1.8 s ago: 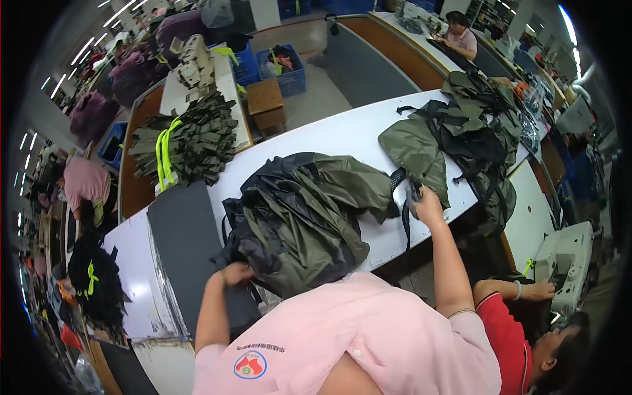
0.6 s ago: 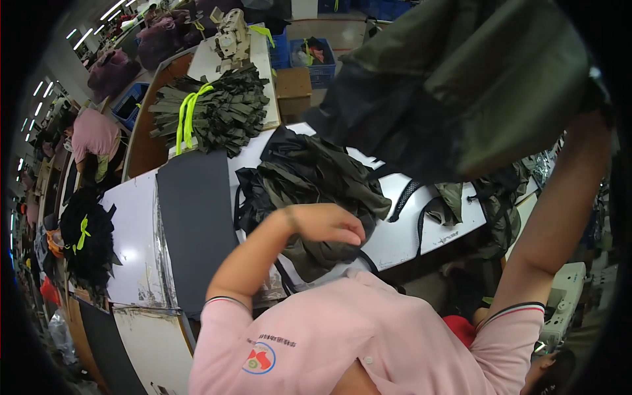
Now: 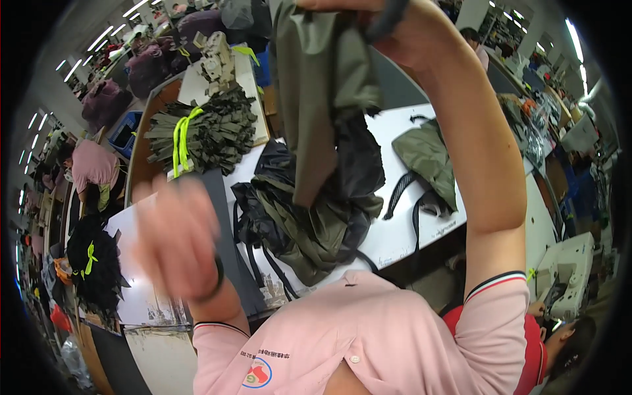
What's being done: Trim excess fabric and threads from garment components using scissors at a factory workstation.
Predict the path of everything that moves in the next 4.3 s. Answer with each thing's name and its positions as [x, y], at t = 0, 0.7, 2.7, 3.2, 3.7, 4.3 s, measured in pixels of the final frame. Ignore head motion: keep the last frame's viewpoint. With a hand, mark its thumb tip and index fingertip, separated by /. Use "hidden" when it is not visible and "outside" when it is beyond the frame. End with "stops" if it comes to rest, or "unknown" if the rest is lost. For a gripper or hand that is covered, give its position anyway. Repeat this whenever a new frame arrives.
gray-handled scissors: [387, 14] [410, 210] [397, 255] [398, 258] [393, 257] [435, 230]
olive and black backpack shell: [324, 104] [298, 225] [300, 231] [300, 232] [298, 231] [341, 238]
left hand: [173, 271]/[173, 268] [264, 259]/[262, 248] [365, 257]/[365, 251] [364, 255]/[364, 251] [363, 255]/[363, 250] [342, 227]/[334, 218]
right hand: outside [395, 230]/[401, 221] [407, 270]/[417, 253] [404, 272]/[415, 256] [403, 269]/[412, 256] [422, 247]/[429, 239]

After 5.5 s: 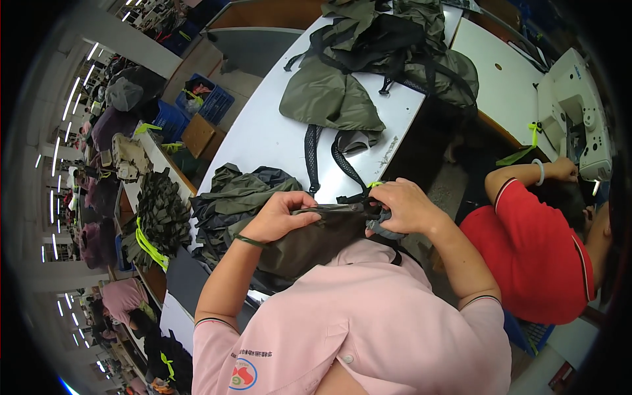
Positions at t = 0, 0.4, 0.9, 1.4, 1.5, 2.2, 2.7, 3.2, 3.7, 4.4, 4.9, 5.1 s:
gray-handled scissors: [369, 211] [390, 203] [425, 164] [402, 173] [386, 166] [267, 62] [280, 185] [326, 159] [310, 152] [329, 217] [291, 251] [291, 251]
olive and black backpack shell: [311, 240] [335, 229] [347, 212] [272, 195] [268, 201] [245, 208] [288, 211] [297, 195] [275, 206] [264, 258] [258, 269] [258, 270]
left hand: [318, 219]/[316, 214] [344, 208]/[342, 205] [313, 188]/[310, 183] [149, 213]/[169, 183] [146, 227]/[165, 195] [198, 299]/[195, 273] [317, 286]/[321, 275] [273, 187]/[268, 181] [217, 216]/[207, 214] [235, 258]/[229, 251] [250, 266]/[243, 258] [251, 266]/[245, 258]
right hand: [371, 234]/[381, 208] [390, 226]/[403, 202] [413, 181]/[424, 173] [381, 190]/[386, 185] [363, 179]/[371, 172] [245, 101]/[243, 80] [278, 196]/[274, 181] [332, 170]/[335, 160] [304, 167]/[301, 151] [326, 232]/[328, 210] [301, 271]/[308, 245] [301, 272]/[307, 245]

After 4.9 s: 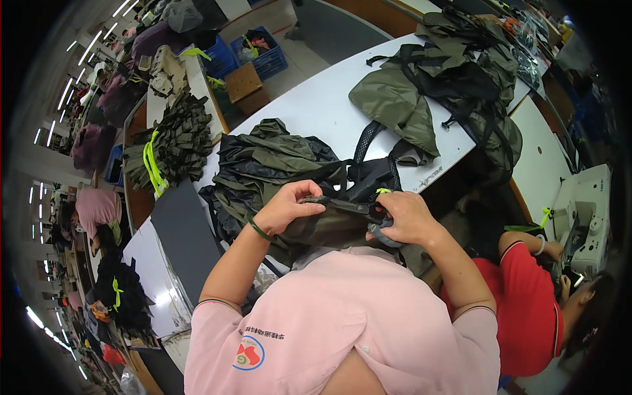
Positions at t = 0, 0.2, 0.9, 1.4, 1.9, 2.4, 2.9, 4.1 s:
gray-handled scissors: [367, 212] [368, 212] [413, 197] [402, 187] [373, 183] [379, 186] [389, 206] [406, 209]
olive and black backpack shell: [331, 217] [331, 218] [346, 212] [313, 206] [297, 197] [294, 206] [296, 209] [316, 216]
left hand: [324, 210]/[319, 200] [326, 211]/[321, 201] [321, 209]/[317, 201] [253, 183]/[248, 178] [237, 183]/[234, 179] [347, 202]/[346, 197] [350, 210]/[349, 208] [315, 206]/[313, 202]
right hand: [371, 235]/[387, 212] [370, 235]/[387, 212] [399, 213]/[407, 199] [393, 201]/[397, 194] [366, 190]/[368, 178] [367, 207]/[375, 198] [397, 225]/[408, 205] [395, 215]/[410, 205]

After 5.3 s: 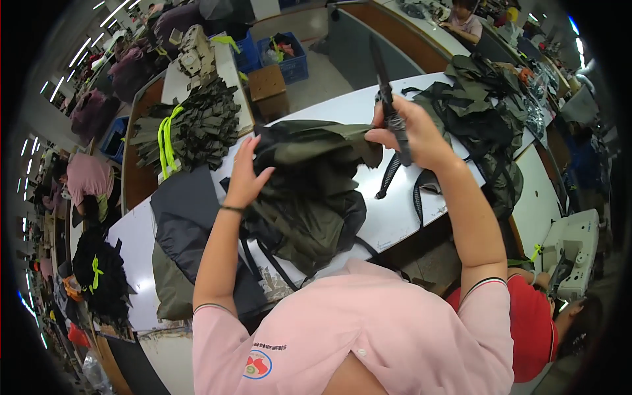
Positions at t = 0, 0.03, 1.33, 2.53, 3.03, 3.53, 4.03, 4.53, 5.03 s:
gray-handled scissors: [388, 107] [397, 99] [410, 220] [398, 227] [435, 210] [422, 221] [406, 240] [396, 233] [423, 235]
olive and black backpack shell: [311, 158] [317, 154] [331, 204] [331, 199] [346, 206] [347, 195] [350, 198] [384, 198] [383, 190]
left hand: [263, 170]/[257, 152] [271, 160]/[265, 142] [349, 198]/[349, 191] [317, 172]/[321, 167] [330, 170]/[326, 171] [360, 195]/[362, 181] [359, 229]/[362, 226] [375, 221]/[374, 219] [397, 238]/[402, 228]
right hand: [373, 139]/[382, 127] [377, 135]/[386, 122] [403, 232]/[407, 227] [395, 232]/[399, 224] [432, 213]/[434, 204] [420, 224]/[420, 211] [407, 251]/[407, 241] [400, 245]/[403, 238] [421, 245]/[427, 237]

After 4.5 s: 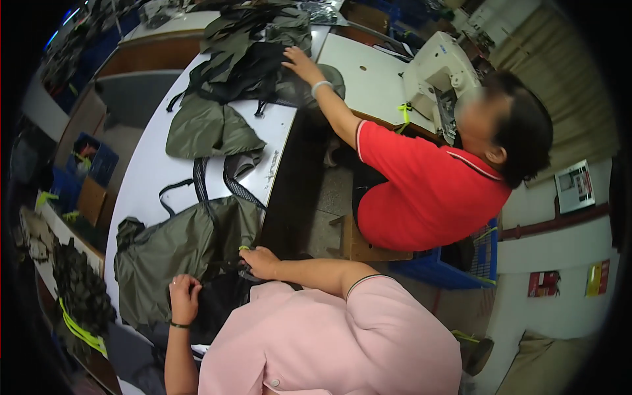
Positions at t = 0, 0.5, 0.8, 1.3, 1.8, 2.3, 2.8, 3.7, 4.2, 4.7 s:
gray-handled scissors: [238, 263] [254, 250] [255, 259] [240, 256] [239, 266] [237, 268] [243, 272] [245, 270] [239, 277] [253, 257]
olive and black backpack shell: [188, 262] [172, 265] [174, 267] [165, 281] [158, 286] [151, 301] [151, 302] [148, 299] [144, 313] [152, 320]
left hand: [200, 287]/[196, 287] [226, 286]/[220, 274] [225, 276]/[221, 274] [214, 281]/[210, 279] [209, 285]/[202, 277] [214, 292]/[213, 285] [216, 292]/[215, 285] [217, 292]/[216, 285] [191, 304]/[186, 294] [177, 347]/[162, 335]
right hand: [252, 268]/[248, 260] [260, 260]/[258, 249] [256, 266]/[254, 257] [236, 270]/[239, 258] [234, 273]/[232, 265] [250, 286]/[255, 262] [257, 287]/[261, 263] [258, 281]/[260, 263] [233, 285]/[233, 271] [251, 269]/[254, 261]

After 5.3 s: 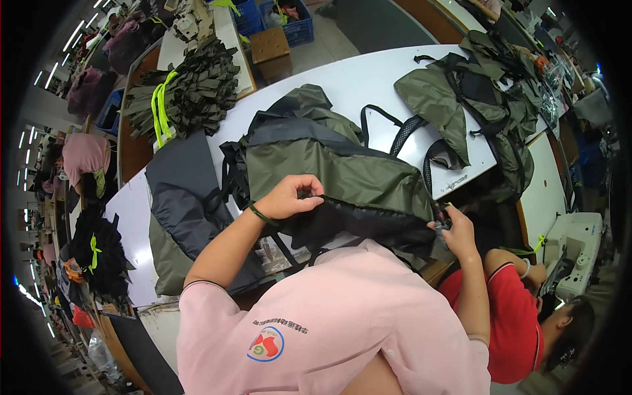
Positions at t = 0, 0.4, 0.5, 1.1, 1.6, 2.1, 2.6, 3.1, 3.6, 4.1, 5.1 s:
gray-handled scissors: [441, 217] [379, 208] [376, 208] [386, 213] [461, 181] [405, 180] [386, 208] [382, 228] [395, 221] [382, 187] [591, 96]
olive and black backpack shell: [336, 183] [329, 177] [327, 177] [335, 173] [194, 203] [158, 273] [180, 260] [183, 259] [183, 259] [183, 259] hidden
olive and black backpack shell: hidden hidden hidden hidden [297, 170] [297, 170] [297, 170] [293, 163] [306, 166] [303, 175] [323, 55]
left hand: [321, 204]/[320, 199] [337, 209]/[336, 205] [337, 209]/[337, 205] [342, 204]/[340, 200] [53, 241]/[53, 223] [132, 278]/[132, 280] [209, 262]/[203, 261] [326, 232]/[319, 197] [306, 197]/[307, 192] [312, 144]/[316, 133] unknown
right hand: [432, 225]/[445, 219] [393, 226]/[404, 207] [393, 224]/[400, 206] [386, 225]/[407, 212] [444, 189]/[461, 186] [393, 197]/[406, 186] [371, 220]/[388, 205] [369, 236]/[385, 227] [381, 225]/[392, 223] [371, 200]/[382, 197] [567, 79]/[578, 83]

